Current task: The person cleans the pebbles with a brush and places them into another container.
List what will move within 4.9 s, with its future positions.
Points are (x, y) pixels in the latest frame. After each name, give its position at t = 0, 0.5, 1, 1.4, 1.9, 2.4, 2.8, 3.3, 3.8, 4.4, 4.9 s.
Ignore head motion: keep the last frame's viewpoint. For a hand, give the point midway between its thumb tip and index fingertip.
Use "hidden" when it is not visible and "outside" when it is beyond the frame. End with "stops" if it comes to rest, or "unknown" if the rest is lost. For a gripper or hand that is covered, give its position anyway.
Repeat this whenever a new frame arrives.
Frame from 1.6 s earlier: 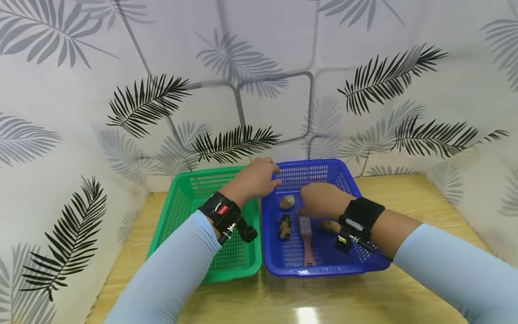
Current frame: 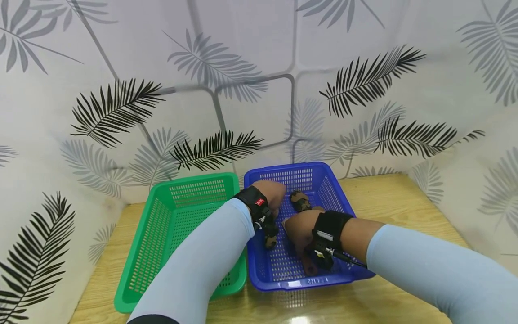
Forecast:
pink scrub brush: (308, 265) (282, 226) (287, 223) (282, 219) (238, 185) (192, 189) (187, 191) (192, 194) (203, 198) (189, 190) (195, 201)
pale rounded pebble: hidden hidden (268, 190) (227, 187) (207, 193) (204, 193) (196, 193) (192, 191) (194, 187) (194, 190) (194, 184)
left hand: (274, 207) (270, 203) (269, 185) (230, 179) (209, 185) (203, 183) (197, 181) (194, 182) (197, 179) (198, 177) (194, 173)
right hand: (302, 249) (300, 239) (299, 219) (301, 213) (258, 178) (221, 181) (217, 185) (223, 193) (231, 196) (222, 188) (224, 197)

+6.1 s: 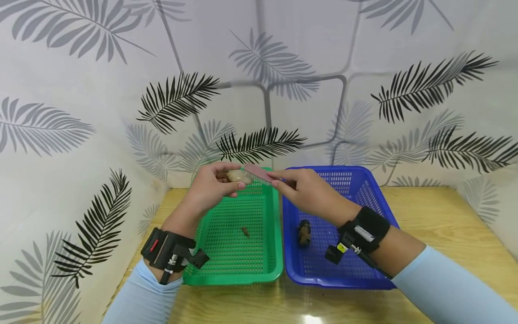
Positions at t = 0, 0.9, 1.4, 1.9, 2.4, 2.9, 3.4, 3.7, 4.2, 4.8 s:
pink scrub brush: (262, 176) (265, 178) (258, 171) (261, 178) (272, 187) (276, 189) (278, 189) stops
pale rounded pebble: (238, 176) (239, 181) (241, 177) (239, 179) (242, 183) (243, 196) (234, 208) (232, 223) stops
left hand: (246, 174) (242, 176) (243, 172) (241, 171) (243, 179) (245, 190) (238, 204) (237, 216) (236, 218) (250, 228)
right hand: (270, 177) (274, 181) (267, 174) (270, 181) (280, 189) (284, 191) stops

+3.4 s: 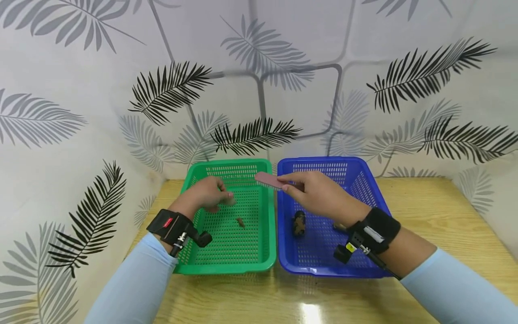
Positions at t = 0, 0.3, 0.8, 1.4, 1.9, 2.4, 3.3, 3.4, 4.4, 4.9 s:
pink scrub brush: (272, 181) (273, 181) (275, 181) (275, 182) (285, 178) (302, 172) (318, 171) (318, 171) (331, 165) (331, 163)
pale rounded pebble: (229, 200) (228, 215) (224, 218) (224, 216) (224, 215) (224, 215) (224, 215) (224, 215) (224, 215) hidden
black oblong pebble: (299, 224) (299, 224) (299, 224) (299, 224) (299, 224) (299, 224) (299, 227) (299, 227) (315, 212) (313, 185)
small brown mud clump: (240, 222) (240, 222) (240, 222) (242, 223) (260, 191) hidden hidden hidden hidden hidden
left hand: (233, 196) (232, 208) (232, 210) (245, 220) (263, 191) (290, 184) (305, 211) (305, 209) (312, 206) (311, 178)
right hand: (279, 183) (280, 183) (282, 183) (282, 183) (290, 179) (305, 173) (319, 172) (320, 172) (335, 167) (336, 167)

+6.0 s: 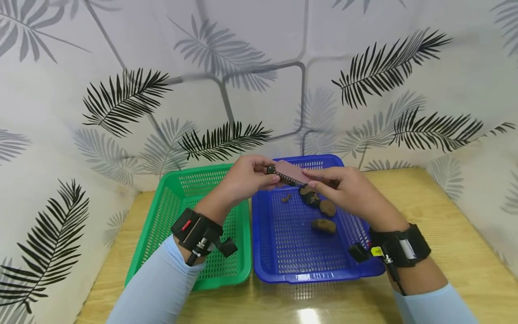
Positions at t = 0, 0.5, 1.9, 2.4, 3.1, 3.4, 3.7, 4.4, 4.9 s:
pink scrub brush: (295, 174) (300, 180) (304, 171) (303, 176) (310, 171) (303, 169) (300, 177) (304, 169) (299, 176)
right hand: (304, 178) (307, 184) (311, 174) (311, 181) (316, 175) (310, 175) (307, 181) (311, 176) (308, 181)

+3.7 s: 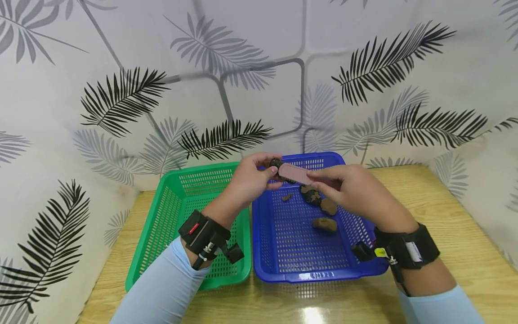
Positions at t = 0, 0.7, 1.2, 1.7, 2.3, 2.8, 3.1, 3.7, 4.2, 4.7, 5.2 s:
pink scrub brush: (299, 176) (303, 168) (299, 175) (300, 180) (306, 175) (307, 162) (303, 164) (304, 168) (307, 173) (308, 170) (308, 168)
right hand: (307, 179) (311, 175) (308, 179) (309, 184) (315, 181) (314, 168) (309, 170) (311, 174) (314, 178) stops

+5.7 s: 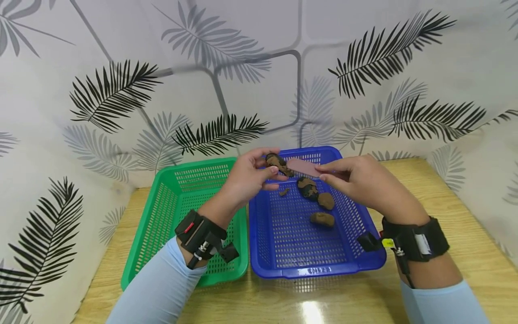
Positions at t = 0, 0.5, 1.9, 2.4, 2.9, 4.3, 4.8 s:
pink scrub brush: (308, 168) (312, 160) (310, 178) (300, 173) (304, 178) (313, 179) (312, 178)
black oblong pebble: (278, 165) (282, 170) (280, 174) (278, 174) (277, 174) (235, 184) (222, 212)
left hand: (279, 159) (283, 167) (282, 173) (282, 173) (280, 174) (244, 170) (232, 200)

